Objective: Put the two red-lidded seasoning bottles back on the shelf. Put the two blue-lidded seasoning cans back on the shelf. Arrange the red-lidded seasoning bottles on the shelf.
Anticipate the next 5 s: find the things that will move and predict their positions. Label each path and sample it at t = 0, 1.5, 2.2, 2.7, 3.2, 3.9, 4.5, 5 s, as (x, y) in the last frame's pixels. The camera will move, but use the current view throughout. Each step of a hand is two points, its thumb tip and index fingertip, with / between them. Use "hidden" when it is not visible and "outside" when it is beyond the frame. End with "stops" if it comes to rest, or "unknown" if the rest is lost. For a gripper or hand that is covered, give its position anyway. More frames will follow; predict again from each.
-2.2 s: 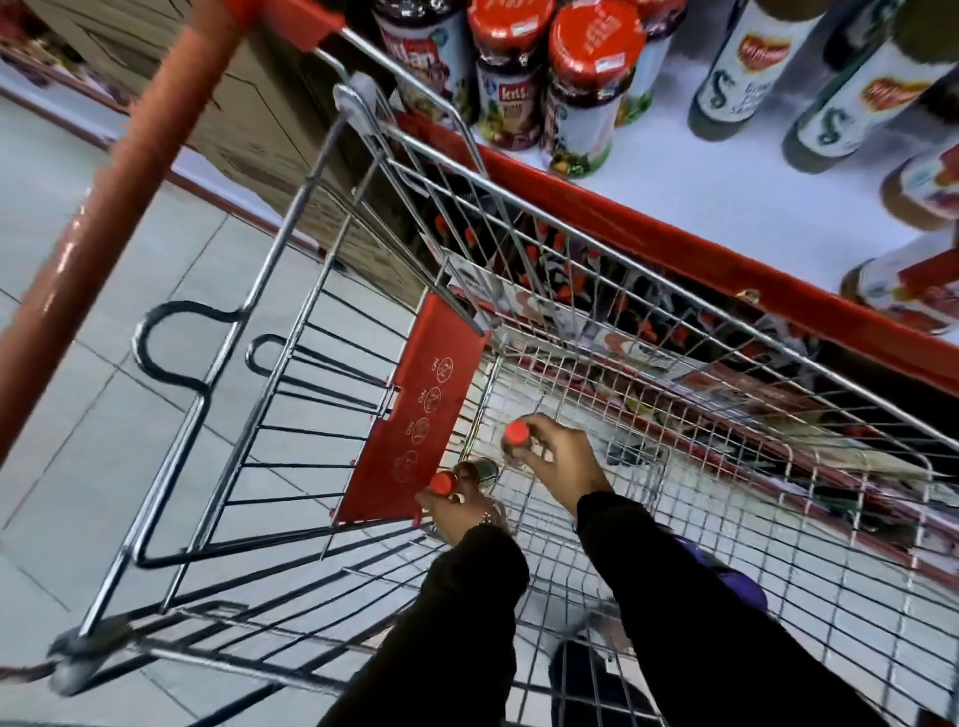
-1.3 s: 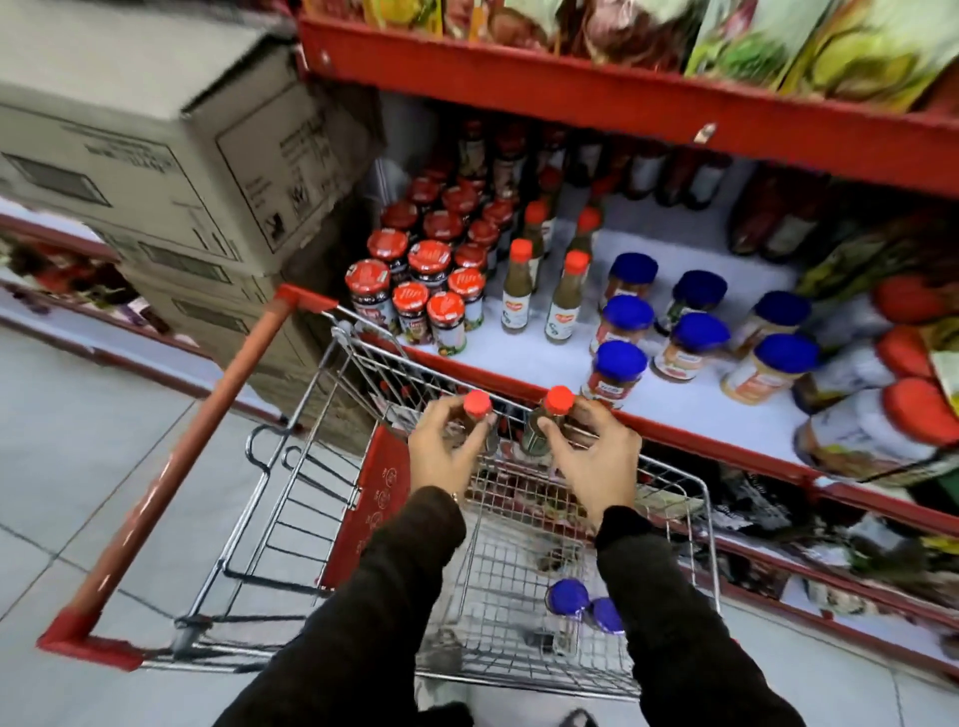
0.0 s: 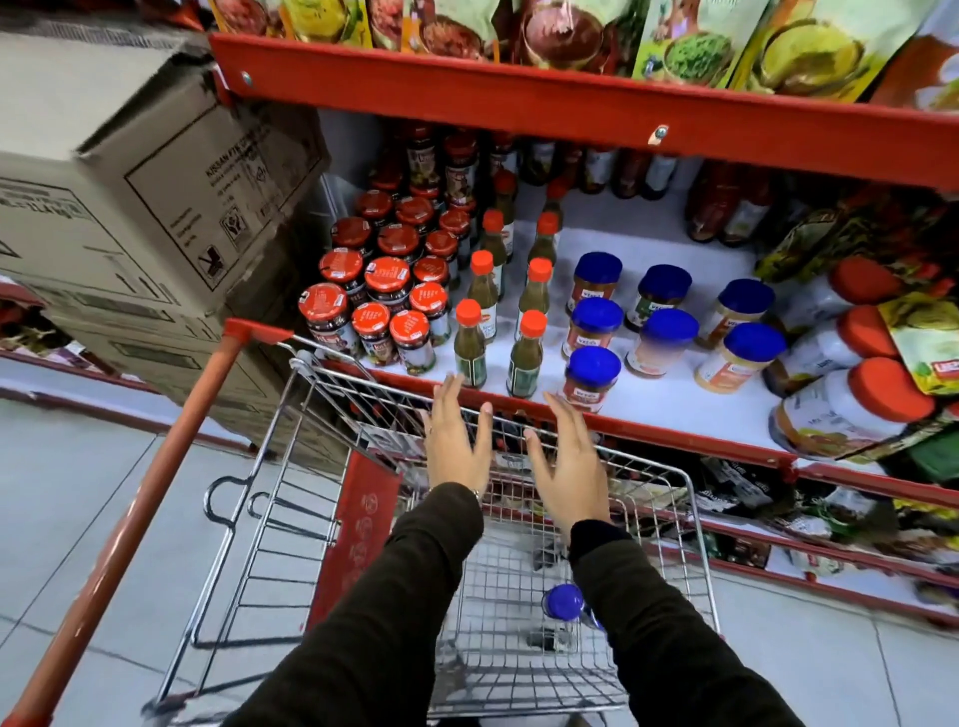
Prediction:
blue-lidded jar with green label: (562, 604) (568, 574) (662, 433) (673, 388) stops
blue-lidded jar with orange label: (593, 618) (638, 590) (768, 445) (756, 405) stops
left hand: (486, 404)/(461, 376) (581, 600)/(554, 558) (680, 456)/(636, 411) (699, 404)/(664, 374) (673, 410)/(647, 372) (478, 339)/(459, 303) (491, 332)/(464, 322) (481, 339)/(468, 321)
right hand: (531, 431)/(549, 394) (625, 614)/(640, 573) (756, 462)/(789, 434) (744, 420)/(766, 392) (743, 410)/(780, 366) (515, 351)/(546, 325) (521, 347)/(528, 322) (522, 348)/(528, 322)

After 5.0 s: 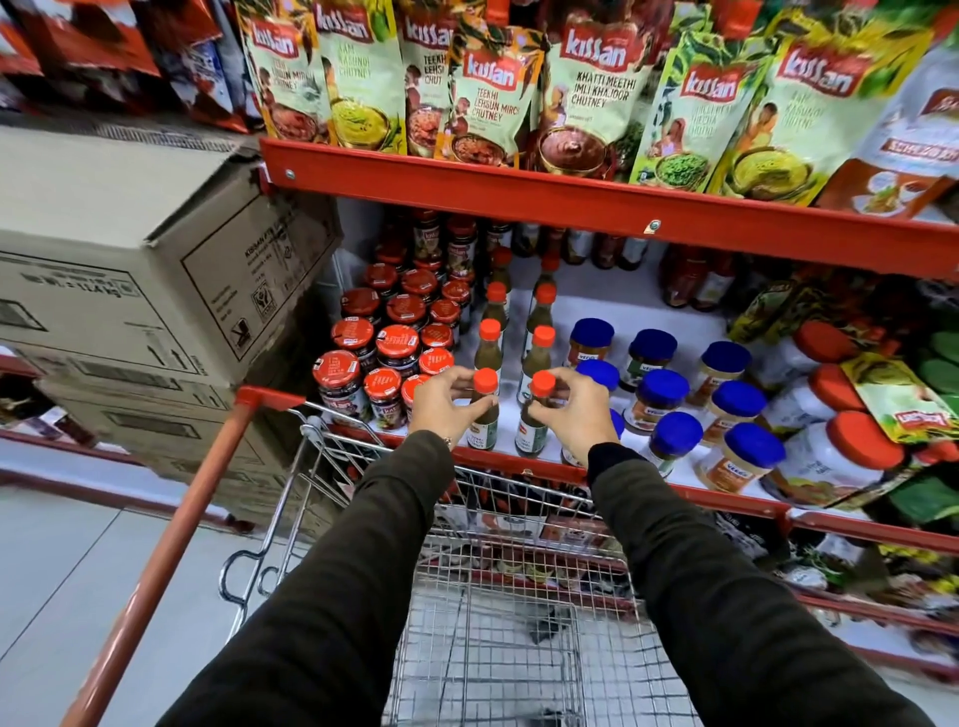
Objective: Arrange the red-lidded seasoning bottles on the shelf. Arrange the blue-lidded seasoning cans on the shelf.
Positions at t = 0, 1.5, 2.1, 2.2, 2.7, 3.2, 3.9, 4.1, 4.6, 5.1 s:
blue-lidded jar with orange label: (742, 457) (742, 457) (742, 457) (742, 457) (742, 457) (742, 457) (742, 457) (745, 457) (745, 459) (779, 467)
left hand: (496, 403)/(482, 386) (485, 404)/(478, 380) (576, 436)/(567, 409) (618, 444)/(616, 427) (689, 438)/(672, 437) (675, 423)/(670, 426) (754, 474)/(725, 464) (756, 437)/(773, 434) (764, 448)/(781, 442) (834, 449)/(793, 457)
right hand: (534, 410)/(538, 386) (532, 413)/(534, 396) (663, 434)/(676, 410) (685, 434)/(697, 415) (736, 424)/(695, 416) (734, 444)/(690, 434) (818, 485)/(795, 470) (810, 465)/(762, 450) (801, 457)/(764, 439) unknown

